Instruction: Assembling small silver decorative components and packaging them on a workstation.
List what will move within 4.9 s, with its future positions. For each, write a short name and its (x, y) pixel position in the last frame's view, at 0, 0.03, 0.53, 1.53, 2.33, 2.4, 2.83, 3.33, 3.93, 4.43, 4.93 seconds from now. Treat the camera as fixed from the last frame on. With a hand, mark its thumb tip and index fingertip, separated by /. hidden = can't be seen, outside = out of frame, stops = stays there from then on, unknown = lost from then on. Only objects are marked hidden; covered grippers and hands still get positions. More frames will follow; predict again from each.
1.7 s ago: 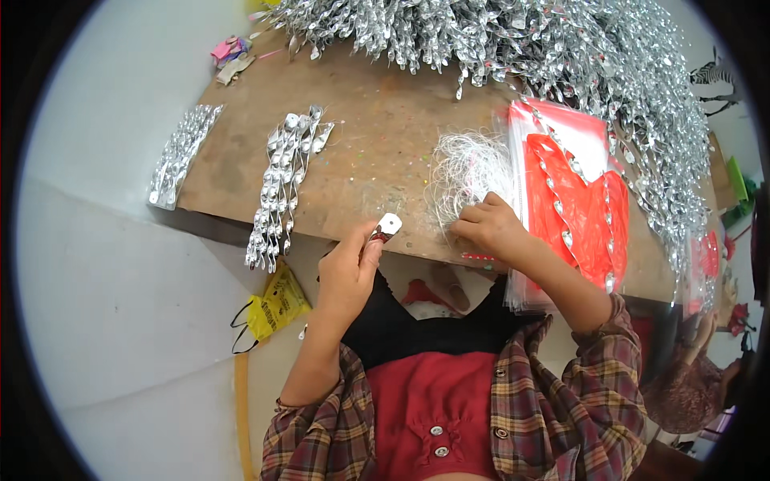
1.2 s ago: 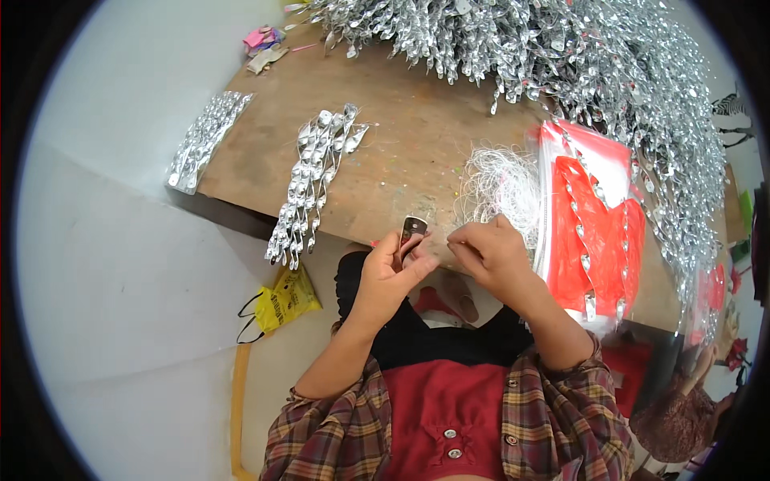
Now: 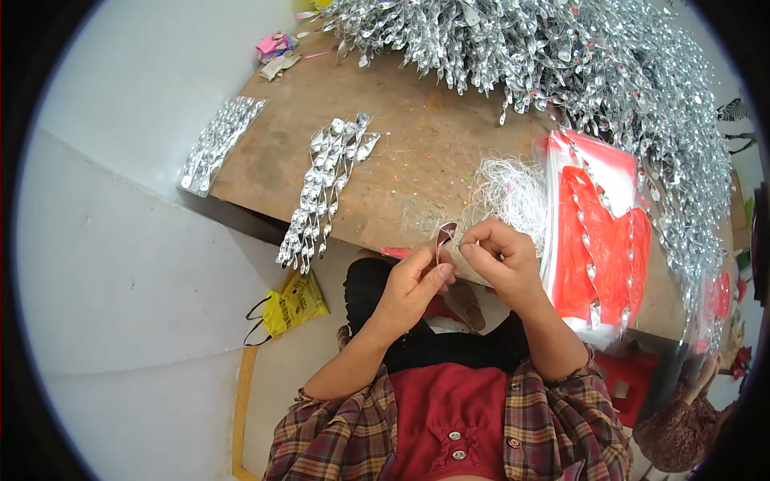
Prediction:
twisted silver spiral strip: (443, 238) (443, 238) (445, 241) (448, 246) (413, 315) (414, 315) (421, 309) (456, 253) (332, 310) (429, 307) (372, 305)
thin white string: (461, 244) (461, 244) (460, 243) (456, 240) (453, 260) (454, 260) (446, 241) (474, 243) (451, 253) (455, 266) (465, 262)
left hand: (446, 268)/(450, 244) (446, 268)/(450, 244) (448, 270)/(451, 258) (452, 275)/(450, 259) (441, 263)/(446, 259) (442, 264)/(447, 260) (440, 256)/(438, 256) (459, 263)/(461, 261) (410, 276)/(413, 270) (444, 290)/(449, 273) (451, 272)/(452, 268)
right hand: (468, 251)/(471, 250) (468, 251)/(470, 251) (468, 249)/(470, 247) (464, 247)/(467, 246) (461, 263)/(456, 259) (462, 265)/(457, 259) (468, 257)/(458, 250) (484, 236)/(479, 237) (490, 229)/(485, 229) (469, 257)/(464, 254) (485, 250)/(482, 243)

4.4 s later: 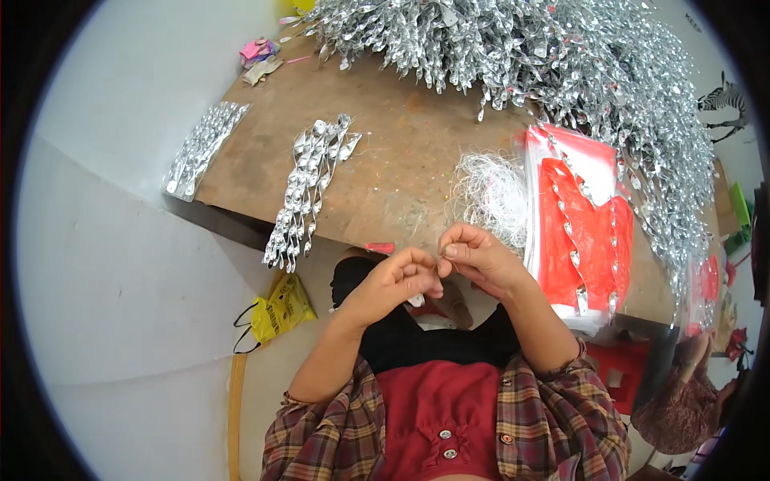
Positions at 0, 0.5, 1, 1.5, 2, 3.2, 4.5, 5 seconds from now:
twisted silver spiral strip: (415, 299) (359, 300) (358, 298) (355, 296) (358, 298) (351, 306) (351, 308) (438, 288)
thin white string: (439, 257) (449, 253) (436, 252) (434, 249) (439, 252) (439, 253) (433, 247) (511, 203)
left hand: (429, 282)/(434, 265) (435, 264)/(436, 260) (432, 258)/(431, 255) (426, 253)/(430, 247) (429, 256)/(434, 254) (427, 254)/(430, 254) (429, 256)/(433, 252) (432, 299)/(438, 288)
right hand: (452, 248)/(447, 246) (468, 240)/(464, 234) (451, 253)/(448, 246) (442, 250)/(442, 250) (448, 250)/(446, 247) (447, 250)/(445, 242) (444, 255)/(439, 240) (539, 177)/(536, 176)

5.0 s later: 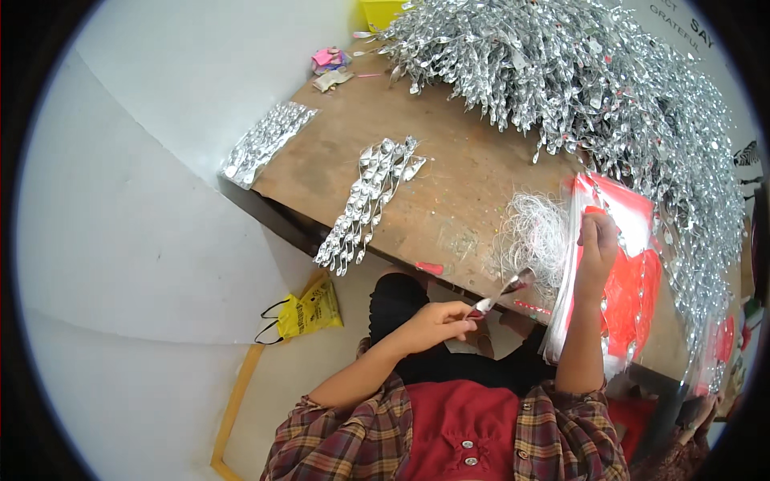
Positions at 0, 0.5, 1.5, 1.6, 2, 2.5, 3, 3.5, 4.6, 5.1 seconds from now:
twisted silver spiral strip: (476, 313) (376, 206) hidden hidden hidden hidden hidden hidden hidden hidden
twisted silver spiral strip: hidden hidden (496, 207) (442, 260) (408, 268) (425, 285) (455, 273) (442, 268) (446, 267) (457, 254)
left hand: (470, 322)/(476, 313) (369, 196)/(362, 184) (448, 229)/(452, 217) (428, 193)/(441, 188) (399, 202)/(403, 188) (430, 233)/(435, 220) (475, 257)/(479, 242) (461, 256)/(464, 243) (462, 263)/(466, 250) (468, 261)/(479, 246)
right hand: (583, 223)/(581, 222) (554, 205)/(552, 200) (493, 294)/(494, 278) (467, 345)/(466, 331) (514, 303)/(514, 301) (511, 302)/(509, 292) (524, 260)/(524, 258) (503, 254)/(502, 253) (502, 241)/(500, 237) (518, 244)/(519, 244)

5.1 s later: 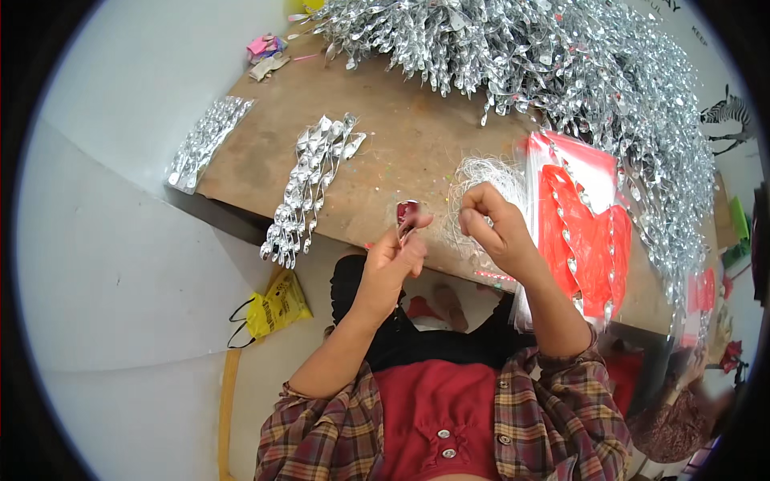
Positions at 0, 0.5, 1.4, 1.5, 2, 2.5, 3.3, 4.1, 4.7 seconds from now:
twisted silver spiral strip: (403, 231) (413, 231) (418, 229) (427, 233) (427, 232) (440, 227) (451, 247) (432, 273) (461, 242)
thin white string: (457, 225) (454, 238) (462, 239) (463, 240) (465, 239) (462, 229) (468, 226) (448, 237) (484, 236)
left hand: (415, 237)/(426, 220) (438, 242)/(443, 244) (440, 240)/(443, 245) (445, 245)/(448, 248) (445, 247)/(449, 243) (449, 251)/(455, 228) (455, 271)/(459, 245) (443, 245)/(443, 246) (453, 255)/(455, 241)
right hand: (468, 213)/(470, 213) (471, 235)/(474, 233) (490, 235)/(488, 227) (477, 241)/(475, 229) (481, 239)/(481, 236) (470, 233)/(473, 232) (469, 235)/(468, 229) (462, 248)/(455, 247) (500, 223)/(495, 222)

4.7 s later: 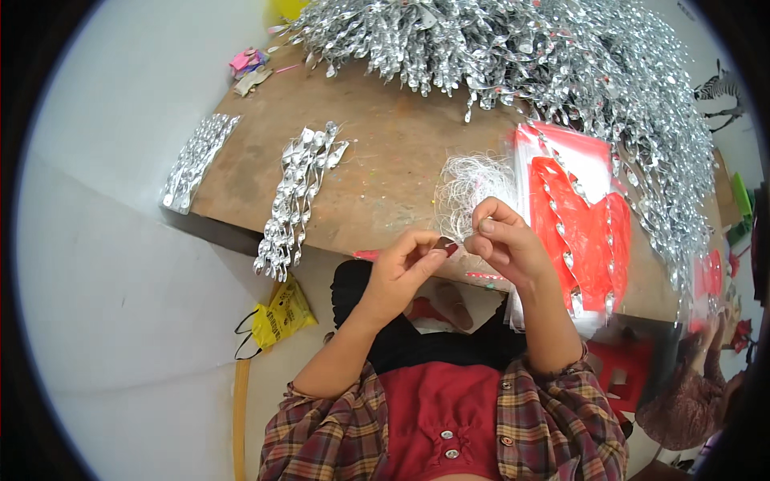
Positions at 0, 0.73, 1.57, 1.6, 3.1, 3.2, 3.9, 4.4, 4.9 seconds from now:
twisted silver spiral strip: (445, 247) (318, 312) (348, 303) (348, 302) (346, 306) (343, 309) (348, 304) (341, 303) (411, 290)
thin white string: (467, 239) (438, 253) (436, 255) (433, 257) (425, 256) (424, 257) (430, 259) (437, 255) (466, 240)
left hand: (438, 260)/(440, 246) (397, 284)/(400, 275) (423, 269)/(425, 264) (423, 267)/(425, 263) (418, 262)/(423, 258) (415, 262)/(422, 258) (421, 264)/(424, 260) (421, 267)/(429, 260) (416, 298)/(423, 278)
right hand: (483, 224)/(478, 223) (477, 219)/(473, 219) (450, 247)/(447, 236) (451, 247)/(448, 233) (434, 260)/(434, 252) (433, 261)/(432, 254) (440, 260)/(440, 255) (451, 227)/(448, 229) (501, 190)/(498, 187)

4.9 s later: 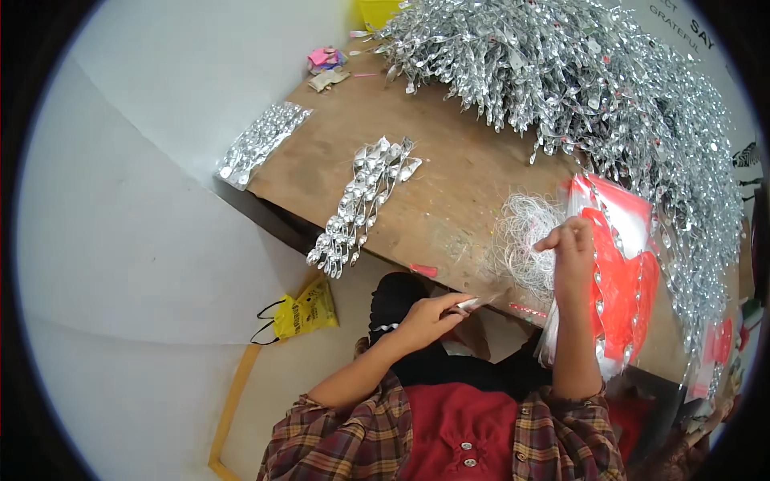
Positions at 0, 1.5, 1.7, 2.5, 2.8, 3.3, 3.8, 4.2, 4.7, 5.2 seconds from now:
twisted silver spiral strip: (457, 309) (381, 189) (379, 195) hidden hidden hidden hidden hidden hidden hidden
twisted silver spiral strip: hidden hidden hidden (568, 185) (509, 251) (413, 265) (450, 286) (457, 289) (462, 290) (468, 308)
thin white string: hidden hidden hidden hidden hidden hidden (504, 261) (505, 261) (511, 260) (489, 286)
left hand: (461, 317)/(471, 300) (374, 206)/(370, 181) (374, 218)/(373, 198) (416, 211)/(419, 183) (496, 271)/(510, 232) (427, 270)/(427, 246) (464, 289)/(470, 271) (472, 297)/(476, 276) (471, 303)/(476, 278) (477, 288)/(484, 283)
right hand: (559, 232)/(556, 230) (542, 201)/(536, 191) (551, 159)/(555, 142) (609, 205)/(615, 195) (536, 260)/(536, 242) (505, 284)/(503, 280) (518, 257)/(519, 251) (511, 268)/(514, 254) (508, 268)/(509, 256) (497, 290)/(494, 282)

